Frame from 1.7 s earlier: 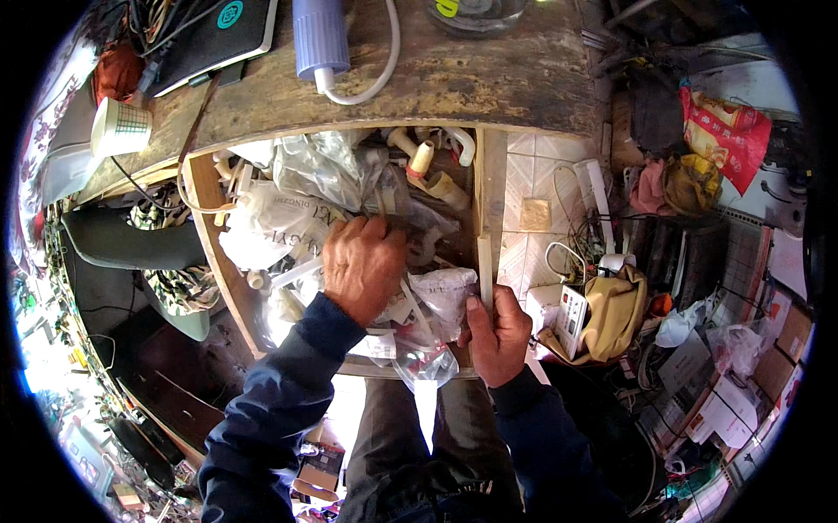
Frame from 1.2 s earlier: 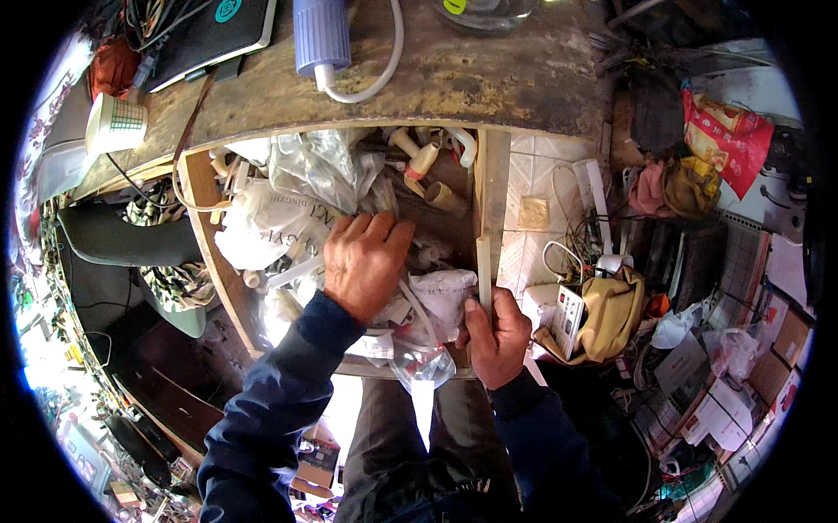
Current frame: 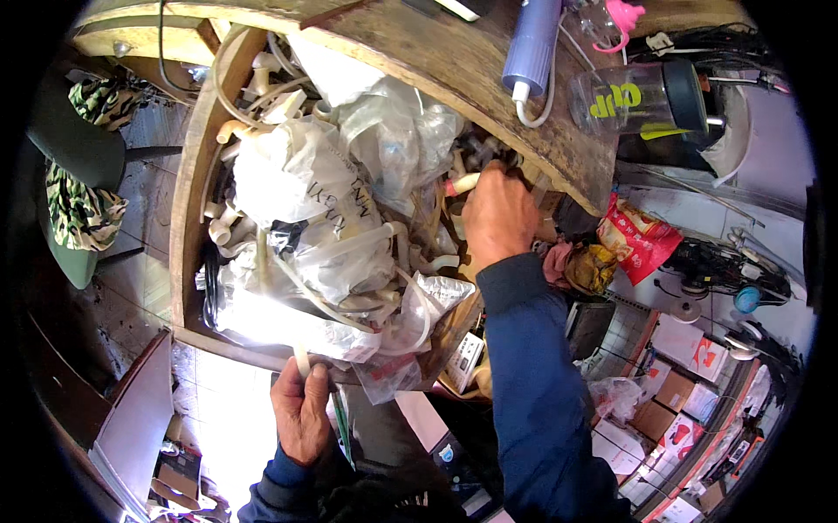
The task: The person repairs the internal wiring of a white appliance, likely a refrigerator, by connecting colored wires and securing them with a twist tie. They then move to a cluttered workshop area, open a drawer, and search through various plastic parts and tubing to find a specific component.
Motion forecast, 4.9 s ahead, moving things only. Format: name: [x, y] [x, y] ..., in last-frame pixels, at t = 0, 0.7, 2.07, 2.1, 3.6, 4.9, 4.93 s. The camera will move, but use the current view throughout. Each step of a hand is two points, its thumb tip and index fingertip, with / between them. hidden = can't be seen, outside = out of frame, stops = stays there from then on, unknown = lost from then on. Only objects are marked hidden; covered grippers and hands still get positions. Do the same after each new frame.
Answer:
short straight translucent tube: [302, 362] [257, 370] [291, 360] [302, 361] [416, 348] [408, 339] [406, 338]
white elbow tube: hidden [482, 237] [463, 241] [459, 243] [463, 323] [463, 315] [462, 314]
left hand: [317, 364]/[327, 366] [272, 373]/[284, 382] [312, 362]/[322, 362] [317, 362]/[327, 362] [422, 357]/[421, 336] [404, 353]/[407, 332] [404, 352]/[407, 331]
right hand: [480, 200]/[490, 188] [474, 255]/[465, 251] [459, 264]/[452, 254] [456, 266]/[450, 255] [461, 334]/[451, 320] stops

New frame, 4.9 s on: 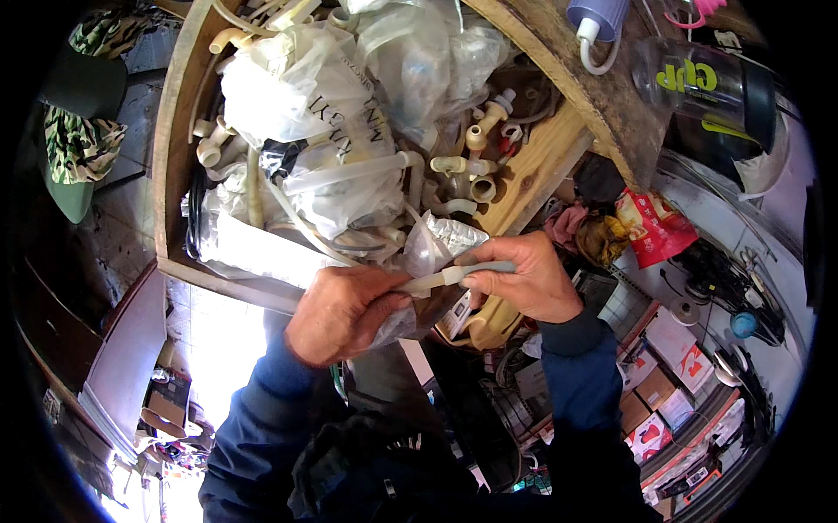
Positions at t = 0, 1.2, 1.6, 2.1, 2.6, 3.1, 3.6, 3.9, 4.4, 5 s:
short straight translucent tube: [406, 288] [387, 322] [374, 323] [356, 315] [315, 359] [315, 370] [267, 377] [222, 358] [196, 340] [273, 328]
white elbow tube: [471, 271] [417, 303] [403, 298] [382, 284] [332, 304] [324, 281] [247, 324] [190, 295] [161, 279] [297, 295]
white plastic bag with black lettering: [312, 118] [312, 118] [312, 118] [312, 118] [312, 118] [312, 118] [312, 118] [313, 117] [290, 113] [341, 118]
flat white foil packet: [268, 252] [268, 252] [268, 252] [268, 252] [268, 252] [268, 252] [274, 263] [266, 245] [236, 267] [177, 256]
left hand: [402, 304]/[408, 280] [401, 320]/[404, 322] [388, 314]/[389, 328] [368, 305]/[372, 320] [324, 323]/[342, 333] [315, 319]/[338, 299] [263, 331]/[277, 338] [200, 302]/[217, 319] [170, 284]/[187, 299] [293, 310]/[278, 291]
right hand: [467, 286]/[456, 268] [429, 317]/[425, 296] [481, 213]/[506, 167] [456, 235]/[458, 223] [474, 182]/[489, 156] [351, 290]/[348, 264] [324, 292]/[331, 247] [312, 242]/[305, 208] [307, 246]/[306, 219] [352, 185]/[341, 147]

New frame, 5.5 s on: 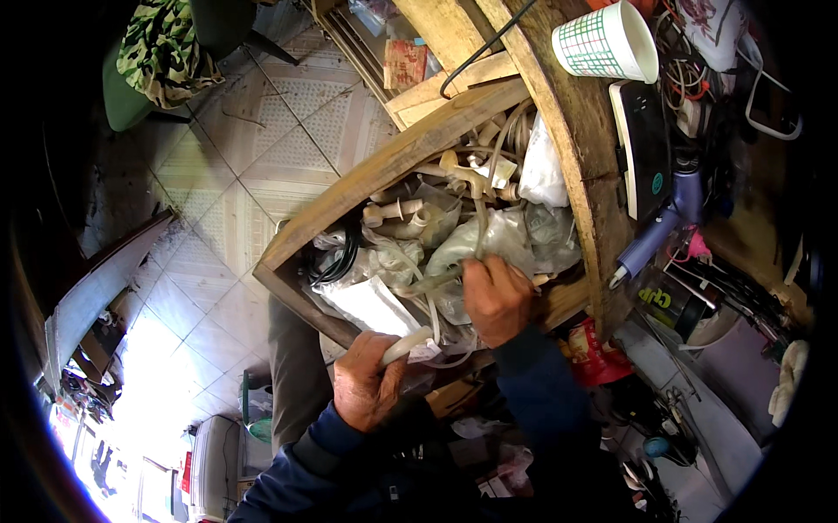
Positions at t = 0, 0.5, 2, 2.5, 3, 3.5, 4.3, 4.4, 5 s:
short straight translucent tube: [381, 365] hidden [302, 358] [318, 360] [320, 371] [341, 380] [329, 366] [348, 378] [350, 371]
white elbow tube: [409, 343] [381, 324] [265, 310] [276, 306] [286, 314] [291, 319] [329, 334] [351, 344] [350, 334]
coiled black cable: [333, 254] [333, 254] [397, 286] [395, 294] [394, 302] [392, 310] [394, 290] [387, 293] [317, 296]
long yellowed hose: [474, 248] [476, 265] [510, 240] stops
left hand: [404, 351]/[402, 345] [415, 342]/[410, 322] [279, 313]/[290, 311] [290, 313]/[306, 315] [297, 322]/[318, 327] [296, 344]/[323, 325] [338, 355]/[342, 359] [356, 365]/[355, 365] [358, 358]/[358, 356]
right hand: [471, 270]/[469, 261] [469, 299]/[467, 289] [421, 284]/[422, 277] [347, 307]/[326, 272] [383, 329]/[378, 298] [361, 251]/[343, 236] [402, 332]/[399, 320] [404, 333]/[399, 321] [363, 262]/[366, 258]

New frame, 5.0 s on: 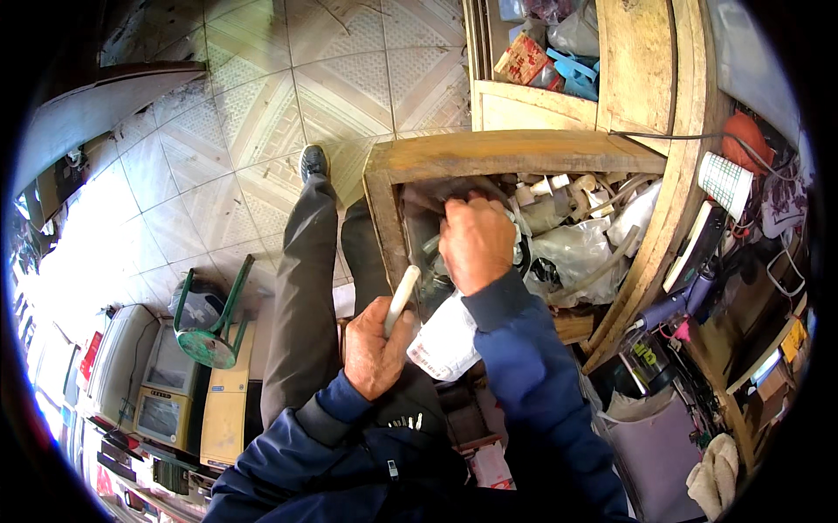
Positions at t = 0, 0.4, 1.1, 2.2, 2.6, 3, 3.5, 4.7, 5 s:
short straight translucent tube: [389, 327] [391, 304] [419, 313] [479, 310] [476, 302] [484, 291] [485, 275] [583, 284] [561, 268]
white elbow tube: [406, 286] [402, 251] [442, 272] [448, 202] [446, 208] [428, 205] [454, 236] [450, 249] [436, 266]
grey tube with white connector: [429, 203] [541, 228] [524, 262] [507, 279] [490, 292] [502, 301] [501, 287] [587, 296] [580, 266]
left hand: [407, 316]/[404, 313] [417, 287]/[418, 287] [455, 302]/[452, 295] [460, 241]/[478, 228] [446, 212]/[468, 213] [444, 228]/[452, 217] [481, 274]/[475, 242] [447, 255]/[477, 260] [446, 291]/[462, 282]
right hand: [452, 220]/[456, 217] [562, 231]/[555, 220] [546, 255]/[533, 241] [500, 274]/[490, 277] [471, 301]/[464, 307] [482, 309]/[470, 300] [482, 297]/[477, 295] [585, 285]/[571, 280] [588, 250]/[571, 248]

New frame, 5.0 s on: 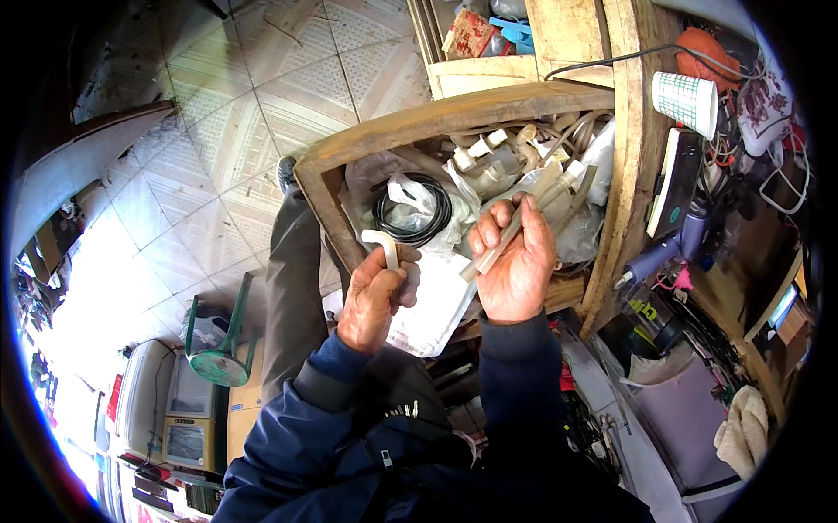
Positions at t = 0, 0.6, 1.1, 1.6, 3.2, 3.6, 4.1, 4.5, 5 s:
short straight translucent tube: [512, 225] [491, 216] [465, 217] [452, 267] [478, 269] [560, 200] [445, 230] [433, 293] [415, 294]
white elbow tube: [388, 245] [420, 232] [430, 237] [401, 272] [444, 282] [423, 256] [389, 226] [380, 218] [370, 205]
grey tube with white connector: [530, 220] [507, 212] [481, 225] [562, 198] [527, 211] [564, 197] [469, 249] [470, 300] [446, 318]
left hand: [400, 267]/[418, 257] [459, 274]/[443, 251] [456, 267]/[457, 253] [413, 296]/[428, 298] [455, 301]/[457, 299] [431, 269]/[451, 276] [378, 212]/[423, 202] [362, 202]/[401, 193] [369, 208]/[399, 236]
right hand: [538, 202]/[519, 203] [493, 208]/[472, 205] [493, 210]/[459, 211] [598, 173]/[561, 182] [550, 177]/[525, 197] [555, 185]/[539, 199] [443, 284]/[445, 285] [449, 318]/[450, 324] [427, 323]/[436, 320]

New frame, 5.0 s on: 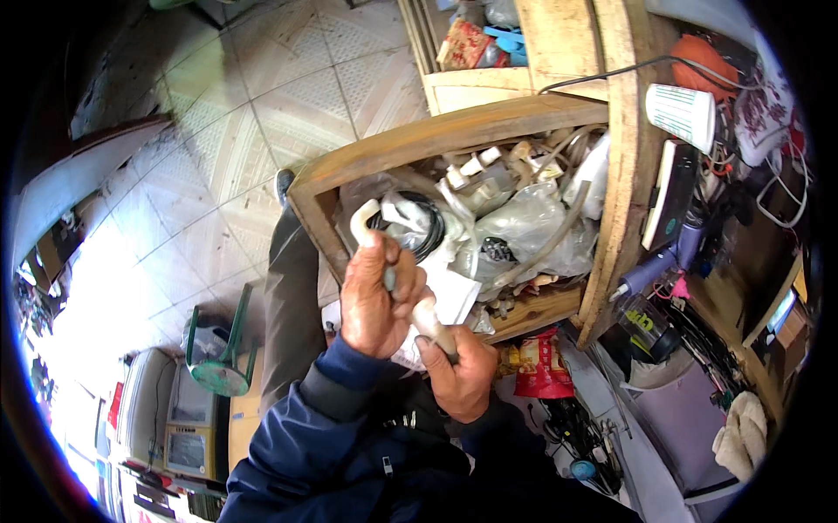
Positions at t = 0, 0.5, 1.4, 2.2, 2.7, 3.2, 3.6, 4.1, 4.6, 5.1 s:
short straight translucent tube: [409, 314] [403, 308] [364, 329] [357, 328] [354, 325] [351, 322] [351, 315] [347, 302] [350, 300] [388, 307]
white elbow tube: [363, 228] [364, 222] [354, 242] [351, 241] [345, 242] [337, 239] [336, 233] [344, 228] [344, 227] [376, 205]
grey tube with white connector: [440, 336] [439, 330] [429, 222] [421, 239] [422, 247] [430, 241] [426, 260] [394, 220] [388, 209] [491, 218]
translucent plastic valve body: [487, 190] [487, 190] [487, 190] [487, 190] [487, 190] [428, 227] [426, 233] stops
left hand: [362, 231]/[392, 257] [374, 256]/[406, 272] [363, 284]/[374, 297] [361, 278]/[365, 296] [356, 279]/[359, 293] [349, 278]/[358, 291] [348, 268]/[360, 281] [355, 267]/[367, 274] [356, 264]/[369, 273] [392, 247]/[407, 254]
right hand: [421, 341]/[430, 337] [412, 335]/[411, 330] [451, 228]/[448, 208] [447, 239]/[442, 208] [453, 235]/[448, 208] [463, 238]/[454, 222] [458, 253]/[451, 230] [414, 215]/[415, 213] [412, 212]/[422, 201] [453, 215]/[447, 214]

